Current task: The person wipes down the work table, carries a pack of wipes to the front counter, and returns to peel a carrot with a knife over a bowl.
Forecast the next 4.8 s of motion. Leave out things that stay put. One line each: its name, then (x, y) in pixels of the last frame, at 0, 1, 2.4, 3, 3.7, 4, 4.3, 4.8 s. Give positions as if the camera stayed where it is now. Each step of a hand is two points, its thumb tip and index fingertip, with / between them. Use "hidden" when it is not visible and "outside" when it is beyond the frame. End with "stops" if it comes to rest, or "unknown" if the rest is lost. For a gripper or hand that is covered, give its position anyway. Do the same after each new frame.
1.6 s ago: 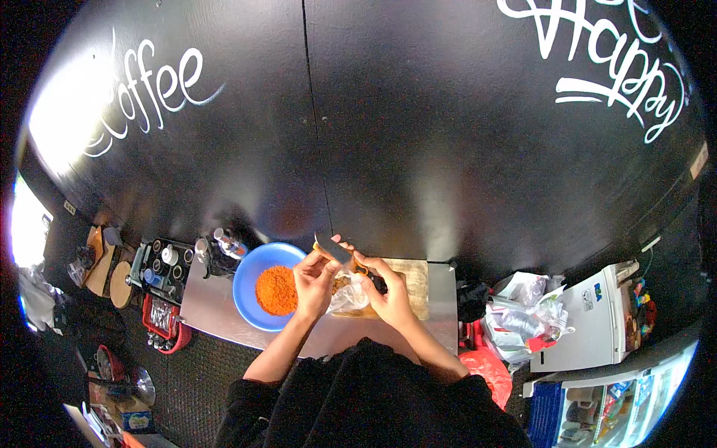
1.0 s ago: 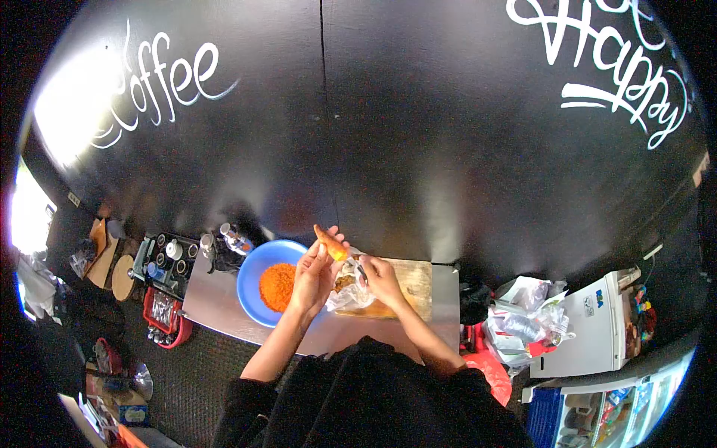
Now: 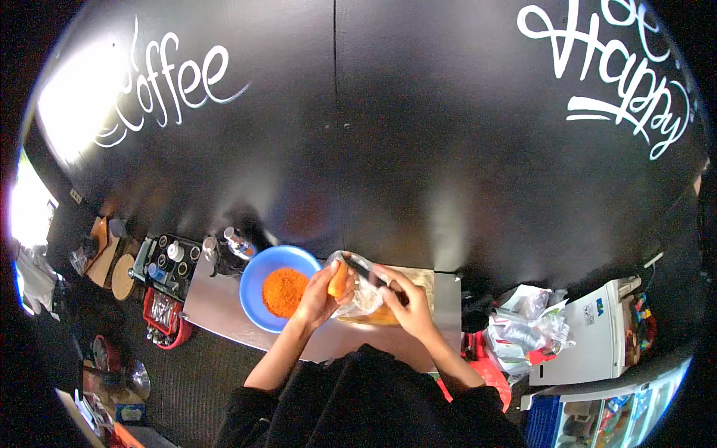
orange carrot: (338, 280) (358, 267) (359, 261) (359, 259) (359, 259) (362, 263) (362, 273) (362, 274)
black-handled kitchen knife: (373, 279) (354, 296) (355, 286) (357, 278) stops
left hand: (333, 261)/(351, 267) (355, 250)/(361, 263) (351, 250)/(364, 252) (354, 248)/(365, 256) (351, 243)/(364, 255) (354, 249)/(367, 259) (354, 253)/(369, 253) (357, 257)/(366, 252)
right hand: (382, 289)/(381, 265) (365, 309)/(359, 286) (362, 301)/(360, 273) (363, 293)/(363, 265) (368, 288)/(371, 258) (367, 290)/(369, 263) stops

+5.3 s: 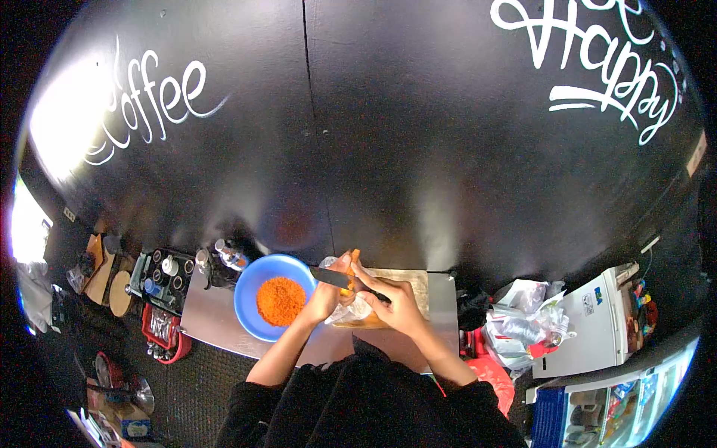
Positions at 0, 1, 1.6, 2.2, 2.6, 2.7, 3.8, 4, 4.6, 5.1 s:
orange carrot: (350, 273) (349, 273) (348, 275) (350, 283) (348, 276) (349, 275) (348, 274) (326, 276) (316, 297) (317, 298)
black-handled kitchen knife: (350, 282) (351, 282) (352, 283) (350, 276) (353, 281) (354, 281) (360, 258) (349, 264) (334, 277) (335, 277)
left hand: (346, 257)/(361, 266) (342, 257)/(359, 255) (340, 257)/(356, 257) (344, 272)/(344, 255) (342, 258)/(357, 257) (343, 260)/(357, 257) (344, 258)/(359, 272) (319, 261)/(332, 270) (309, 283)/(319, 292) (310, 285)/(326, 294)
right hand: (361, 296)/(357, 266) (363, 294)/(357, 265) (363, 294)/(356, 270) (361, 289)/(356, 267) (364, 294)/(361, 266) (363, 294)/(360, 267) (370, 276)/(362, 262) (360, 279)/(354, 259) (341, 285)/(337, 272) (341, 287)/(340, 275)

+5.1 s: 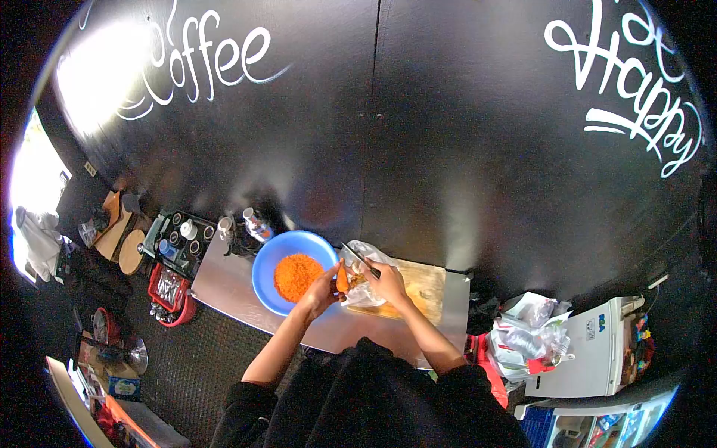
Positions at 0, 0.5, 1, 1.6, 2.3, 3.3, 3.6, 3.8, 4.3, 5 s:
orange carrot: (342, 277) (359, 287) (344, 283) (338, 270) (331, 263) (331, 258) (328, 256) (327, 258) (327, 262) (334, 262)
black-handled kitchen knife: (361, 259) (361, 248) (364, 250) (338, 282) (324, 266) (326, 258) (323, 255) (325, 258) (325, 258) (331, 256)
left hand: (337, 262)/(351, 274) (354, 276)/(368, 272) (339, 269)/(355, 274) (327, 255)/(344, 259) (338, 275)/(335, 246) (317, 247)/(329, 238) (322, 247)/(331, 236) (318, 242)/(334, 250) (321, 257)/(328, 243) (327, 263)/(330, 240)
right hand: (365, 269)/(366, 258) (370, 262)/(374, 258) (380, 271)/(378, 245) (345, 301)/(352, 257) (335, 281)/(330, 260) (335, 273)/(330, 249) (331, 267)/(330, 242) (333, 270)/(332, 244) (330, 270)/(331, 244) (337, 269)/(341, 243)

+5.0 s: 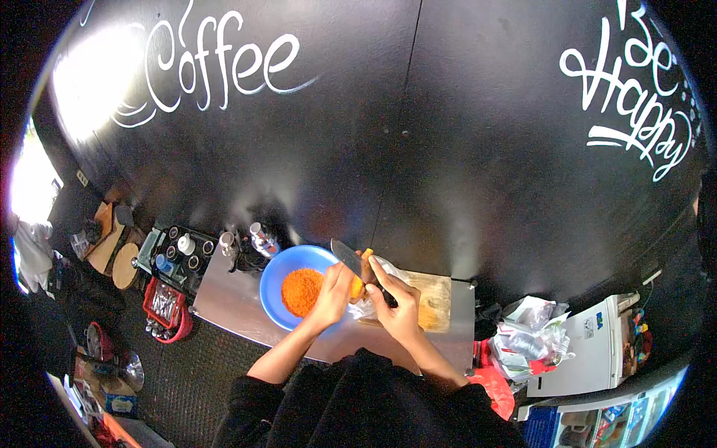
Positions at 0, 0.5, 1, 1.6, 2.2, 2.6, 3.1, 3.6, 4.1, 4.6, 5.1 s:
orange carrot: (361, 277) (359, 279) (360, 281) (361, 282) (364, 285) (360, 282) (366, 281) (351, 275) (341, 288) (341, 295) (349, 296)
black-handled kitchen knife: (364, 271) (368, 273) (367, 270) (369, 271) (369, 269) (373, 271) (378, 259) (372, 264) (370, 270) (369, 261) (373, 264)
left hand: (354, 278)/(355, 255) (353, 263)/(365, 269) (356, 264)/(369, 268) (358, 256)/(371, 261) (357, 266)/(370, 271) (355, 262)/(373, 274) (367, 262)/(377, 271) (352, 260)/(363, 275) (340, 275)/(351, 286) (341, 280)/(352, 294) (350, 281)/(355, 300)
right hand: (369, 284)/(374, 258) (374, 289)/(379, 257) (370, 286)/(378, 255) (376, 290)/(384, 253) (372, 286)/(381, 256) (376, 285)/(383, 255) (381, 274)/(385, 253) (378, 274)/(378, 257) (367, 278)/(373, 278) (373, 274)/(382, 276) (374, 283)/(382, 270)

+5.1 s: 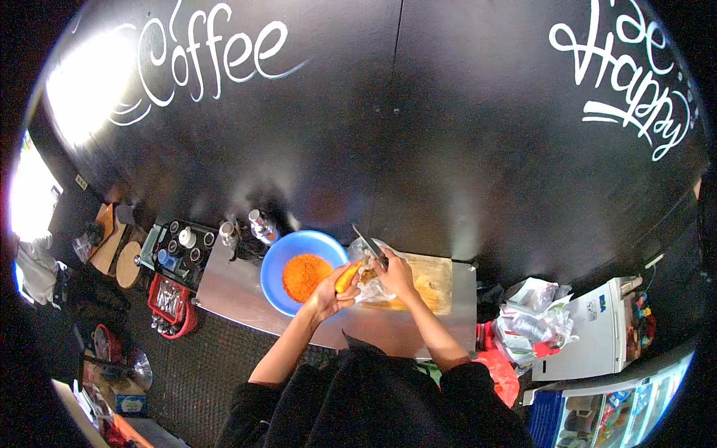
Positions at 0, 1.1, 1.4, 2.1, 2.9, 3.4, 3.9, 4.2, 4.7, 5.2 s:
orange carrot: (347, 277) (362, 277) (362, 277) (367, 276) (347, 270) (313, 265) (313, 267) (332, 266) (361, 266) (383, 256)
black-handled kitchen knife: (372, 245) (369, 268) (369, 265) (374, 260) (366, 250) (371, 257) (371, 251) (374, 264) (388, 263) (392, 281)
left hand: (348, 262)/(354, 281) (363, 259)/(369, 278) (361, 260)/(366, 273) (364, 264)/(367, 275) (346, 260)/(352, 272) (308, 253)/(317, 261) (309, 258)/(321, 265) (320, 262)/(333, 265) (356, 272)/(366, 266) (381, 268)/(388, 255)
right hand: (373, 264)/(381, 252) (377, 283)/(380, 253) (378, 279)/(380, 252) (382, 273)/(384, 250) (373, 258)/(368, 253) (369, 265)/(371, 265) (370, 268)/(378, 271) (368, 268)/(374, 265) (364, 287)/(371, 277) (402, 293)/(408, 263)

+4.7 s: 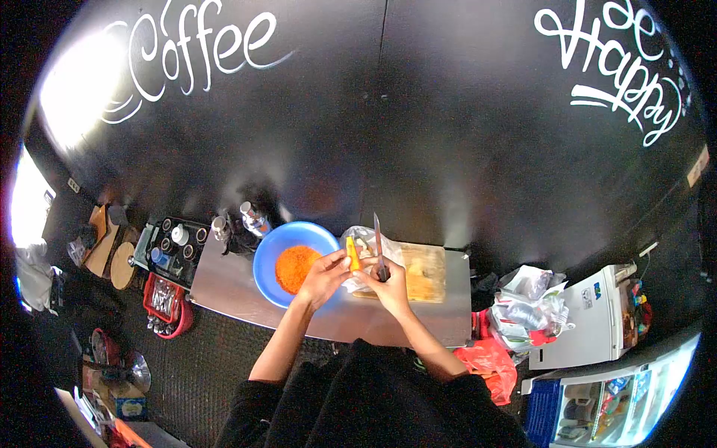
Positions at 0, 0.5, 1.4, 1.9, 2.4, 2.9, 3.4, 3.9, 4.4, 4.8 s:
orange carrot: (353, 253) (375, 242) (366, 240) (366, 240) (367, 240) (364, 239) (356, 235) (360, 240) (354, 238) (359, 242)
black-handled kitchen knife: (380, 249) (385, 265) (370, 261) (372, 258) (376, 257) (371, 256) (371, 255) (373, 253) (367, 258) (373, 246)
left hand: (348, 259)/(358, 252) (373, 253)/(380, 240) (368, 255)/(374, 241) (368, 255)/(374, 242) (367, 251)/(377, 241) (368, 254)/(375, 240) (362, 250)/(370, 233) (361, 249)/(372, 236) (357, 253)/(368, 236) (355, 246)/(370, 231)
right hand: (356, 274)/(363, 264) (395, 277)/(400, 247) (381, 275)/(384, 253) (382, 272)/(385, 254) (384, 273)/(383, 252) (380, 269)/(383, 252) (378, 269)/(379, 242) (377, 266)/(379, 248) (374, 271)/(375, 252) (385, 257)/(378, 256)

